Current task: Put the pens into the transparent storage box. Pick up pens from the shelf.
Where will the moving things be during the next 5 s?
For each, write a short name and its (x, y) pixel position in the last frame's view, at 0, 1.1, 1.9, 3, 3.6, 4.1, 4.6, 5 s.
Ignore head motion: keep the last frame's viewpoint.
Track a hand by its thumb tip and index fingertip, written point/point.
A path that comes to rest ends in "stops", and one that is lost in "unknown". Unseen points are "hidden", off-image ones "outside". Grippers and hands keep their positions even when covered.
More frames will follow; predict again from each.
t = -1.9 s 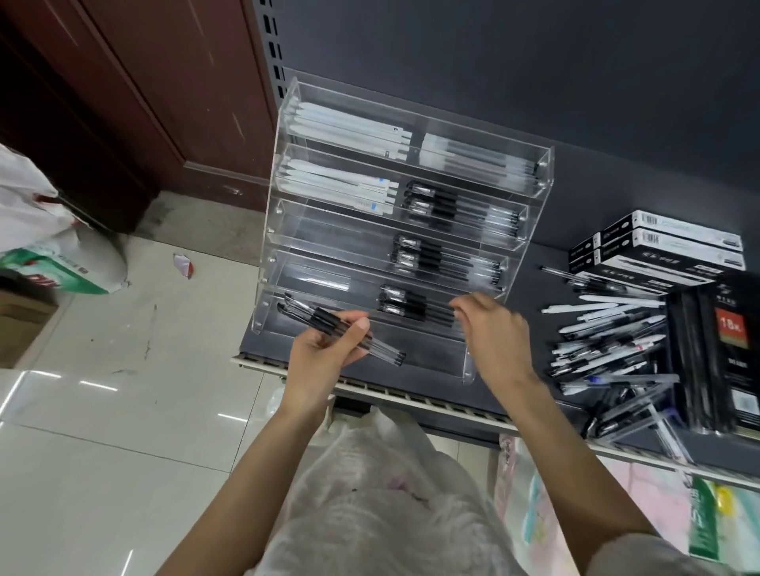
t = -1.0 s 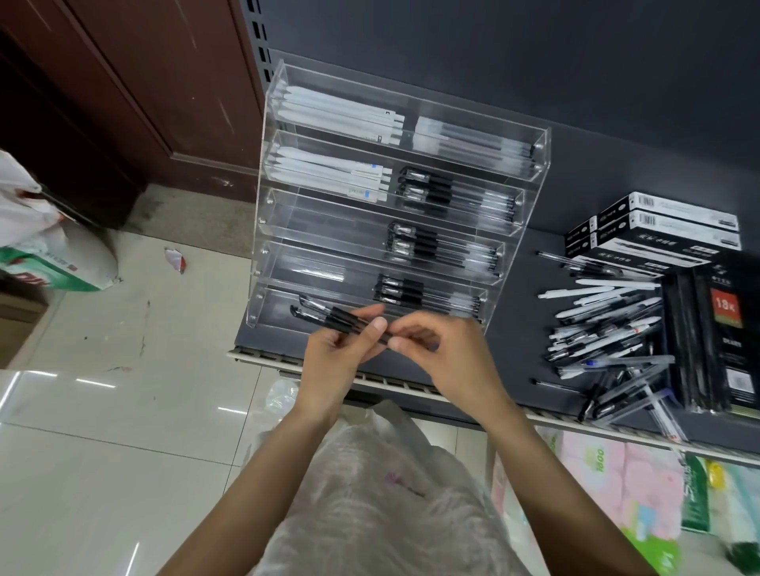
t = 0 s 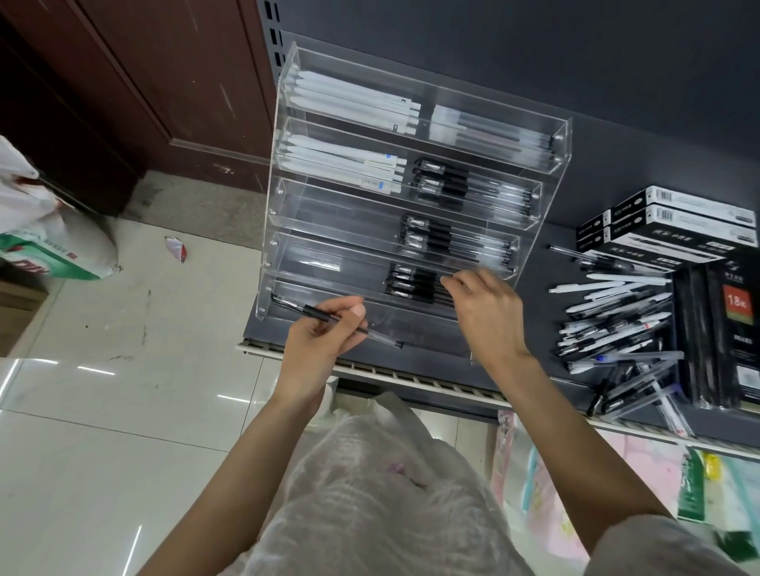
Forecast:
black gel pen: (336, 321) (426, 332) (419, 342) (406, 342) stops
bunch of black and frosted pens: (636, 384) (636, 384) (636, 384) (641, 373) (628, 337) (653, 346) (664, 360) (633, 333)
frosted pen with blue end: (639, 356) (639, 356) hidden hidden hidden (651, 307) (665, 341) (656, 316)
left hand: (359, 307)/(365, 300) (356, 311)/(351, 288) (382, 345)/(388, 315) (634, 409)/(617, 359) (598, 351)/(591, 342) (666, 351)/(659, 360) (669, 368)/(673, 372) (666, 346)/(670, 342)
right hand: (473, 300)/(449, 285) (460, 363)/(454, 352) (448, 357)/(440, 337) (664, 428)/(678, 418) (660, 418)/(667, 421) (704, 369)/(691, 359) (683, 355)/(678, 344) (644, 337)/(643, 306)

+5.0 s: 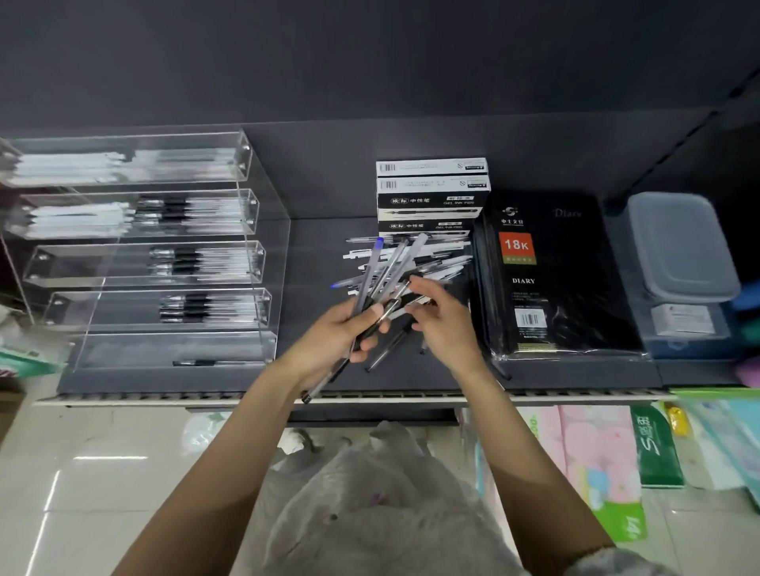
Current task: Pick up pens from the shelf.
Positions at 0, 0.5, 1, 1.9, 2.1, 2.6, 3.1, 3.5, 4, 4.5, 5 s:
bunch of black and frosted pens: (370, 303) (294, 271) (297, 282) (280, 327) (248, 317) (205, 299) (188, 310) (164, 304) (185, 322) (195, 319) (219, 316)
frosted white pen: hidden hidden hidden (331, 246) (320, 246) (226, 288) (224, 293) (223, 346) (220, 327) (226, 334) (240, 326)
frosted pen with blue end: (367, 281) (269, 258) (283, 280) (279, 312) (239, 308) (205, 298) (177, 300) (161, 298) (183, 310) (198, 303) (219, 304)
left hand: (382, 307)/(396, 303) (305, 254)/(322, 256) (314, 284)/(333, 270) (296, 330)/(306, 325) (267, 318)/(280, 307) (237, 302)/(248, 289) (211, 305)/(226, 287) (191, 308)/(200, 296) (210, 324)/(227, 312) (218, 327)/(235, 334) (231, 330)/(249, 331)
right hand: (410, 303)/(405, 274) (318, 324)/(330, 311) (325, 318)/(325, 329) (344, 226)/(335, 228) (324, 257)/(330, 250) (233, 333)/(244, 324) (235, 322)/(234, 309) (219, 343)/(219, 343) (192, 303)/(219, 292) (206, 261)/(204, 247) (237, 195)/(229, 182)

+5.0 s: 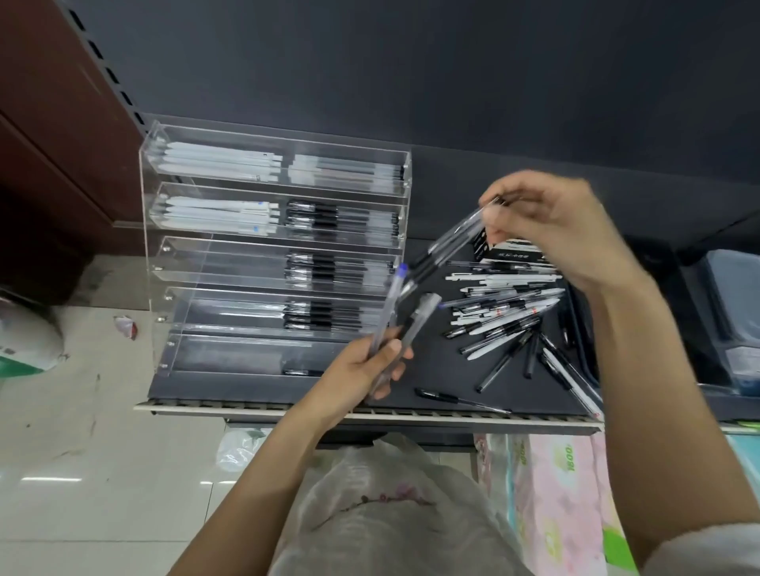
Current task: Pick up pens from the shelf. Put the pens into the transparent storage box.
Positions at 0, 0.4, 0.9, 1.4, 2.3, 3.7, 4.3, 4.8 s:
bunch of black and frosted pens: (398, 327) (373, 295) (379, 305) (369, 311) (361, 317) (206, 295) (231, 264) (238, 261)
frosted white pen: (407, 338) (402, 328) (395, 314) (387, 300) (373, 304) (243, 286) (261, 259) (266, 258)
frosted pen with blue end: (386, 315) (351, 275) (360, 282) (368, 289) (437, 230) (241, 275) (328, 141) (345, 168)
left hand: (399, 342)/(415, 344) (383, 282)/(391, 280) (369, 278)/(409, 281) (396, 309)/(416, 297) (375, 301)/(390, 290) (237, 285)/(256, 275) (255, 245)/(276, 240) (258, 244)/(276, 240)
right hand: (481, 215)/(482, 202) (458, 293)/(465, 284) (408, 350)/(404, 341) (429, 329)/(421, 315) (466, 270)/(479, 272) (269, 296)/(271, 300) (363, 145)/(359, 145) (371, 162)/(365, 163)

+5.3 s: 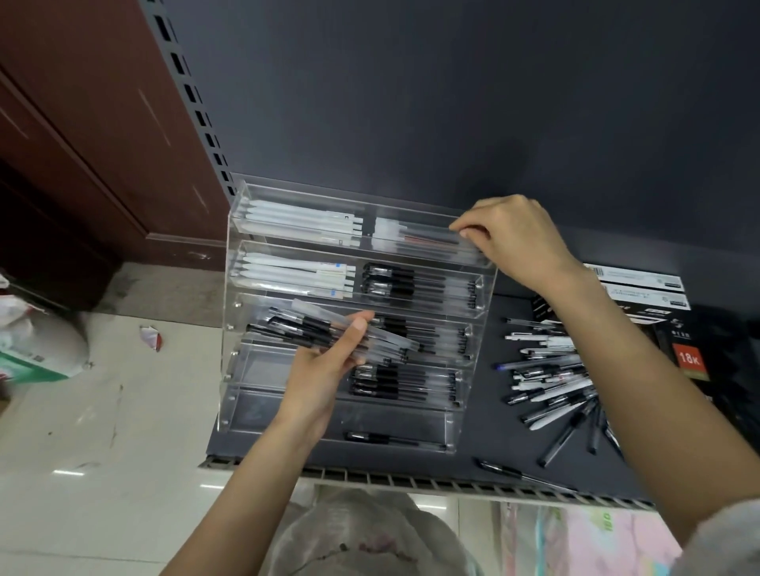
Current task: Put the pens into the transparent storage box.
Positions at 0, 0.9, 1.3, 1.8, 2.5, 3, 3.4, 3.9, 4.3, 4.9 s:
bunch of black and frosted pens: (335, 336) (340, 330) (344, 333) (336, 340) (302, 420) (303, 406) (264, 404) (295, 405) (335, 410) (249, 419)
frosted white pen: (354, 325) (425, 216) (425, 229) (424, 233) (431, 235) (431, 235) (431, 235) hidden hidden hidden
black gel pen: hidden hidden hidden hidden (309, 416) (388, 396) (392, 431) (395, 433) stops
left hand: (362, 321)/(371, 312) (377, 315)/(385, 303) (377, 320)/(386, 312) (370, 326)/(379, 324) (349, 400)/(320, 383) (318, 406)/(331, 407) (283, 397)/(294, 399) (309, 403)/(321, 398) (356, 417)/(362, 410) (266, 406)/(273, 410)
right hand: (463, 226)/(452, 224) (450, 236)/(444, 227) (449, 222)/(439, 219) (450, 237)/(439, 228) (369, 414)/(361, 407) (412, 404)/(407, 397) (439, 438)/(426, 422) (455, 435)/(430, 437) (366, 437)/(364, 419) (439, 436)/(415, 420)

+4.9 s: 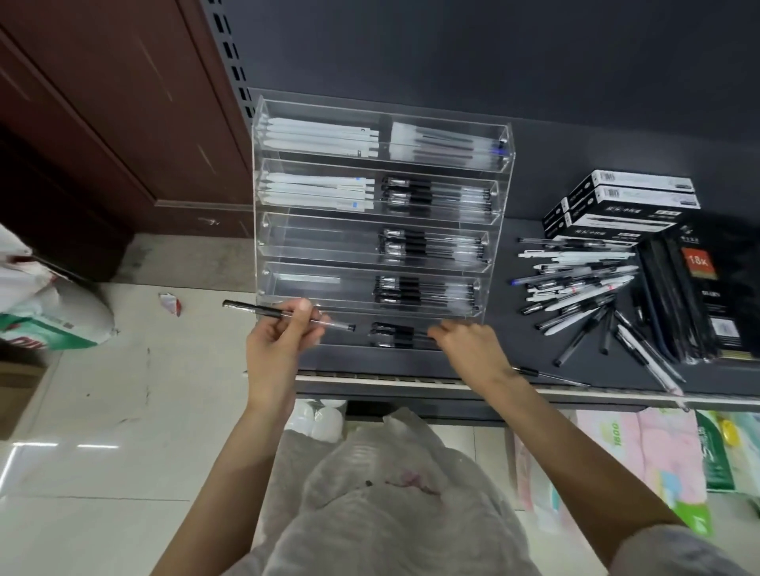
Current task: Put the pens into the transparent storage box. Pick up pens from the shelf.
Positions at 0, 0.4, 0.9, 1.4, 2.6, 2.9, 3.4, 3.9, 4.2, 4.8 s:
bunch of black and frosted pens: (289, 315) (310, 327) (416, 333) (416, 334) (414, 337) (438, 334) stops
bunch of black gel pens: hidden hidden hidden hidden hidden hidden hidden (565, 278) (573, 272) (597, 270)
left hand: (303, 301)/(310, 304) (331, 319)/(334, 317) (372, 341)/(367, 319) (382, 341)/(380, 337) (376, 338)/(378, 325) (438, 331)/(444, 319) (574, 309)/(565, 266) (576, 300)/(564, 271) (579, 283)/(561, 276) (605, 275)/(578, 278)
right hand: (460, 340)/(436, 329) (412, 335)/(408, 329) (473, 351)/(473, 342) (475, 360)/(456, 347) (444, 363)/(440, 343) (537, 369)/(526, 351) (597, 359)/(609, 323) (588, 352)/(600, 316) (593, 347)/(604, 311) (601, 344)/(609, 310)

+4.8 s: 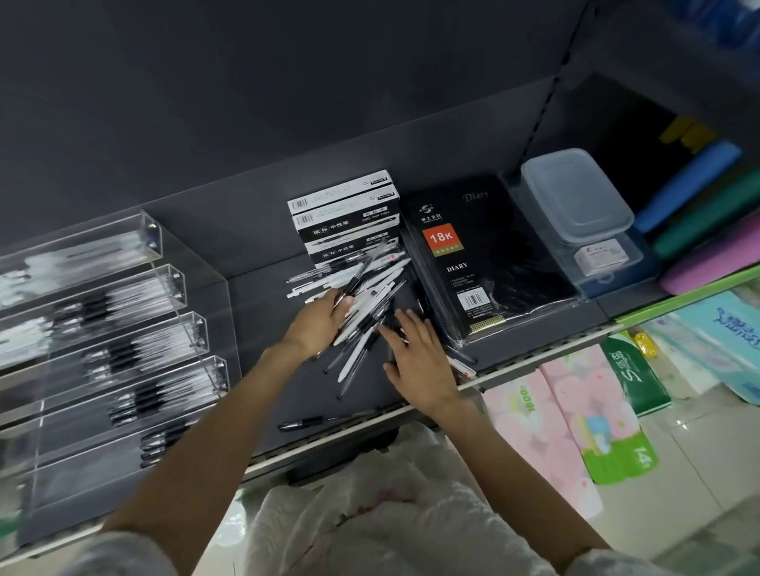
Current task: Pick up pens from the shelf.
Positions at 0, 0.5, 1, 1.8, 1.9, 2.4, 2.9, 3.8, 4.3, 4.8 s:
bunch of black gel pens: (350, 289) (322, 347) (232, 401) (49, 502) (41, 511) (45, 472) (12, 469) outside (1, 471) outside
frosted pen with blue end: hidden (304, 397) (216, 456) (45, 545) (45, 555) (51, 472) (28, 463) outside (15, 453) (24, 273)
left hand: (350, 294)/(345, 300) (328, 357)/(354, 356) (242, 404)/(265, 411) (43, 513)/(91, 501) (50, 526)/(89, 518) (39, 458)/(53, 441) outside/(13, 434) outside (13, 455)/(44, 436) outside/(9, 392)
right hand: (385, 358)/(382, 320) (337, 278)/(337, 251) (244, 331)/(239, 328) (44, 434)/(48, 415) (22, 441)/(37, 423) (89, 381)/(87, 385) (72, 471)/(57, 477) (52, 456)/(37, 469) (63, 460)/(68, 457) (57, 282)/(60, 275)

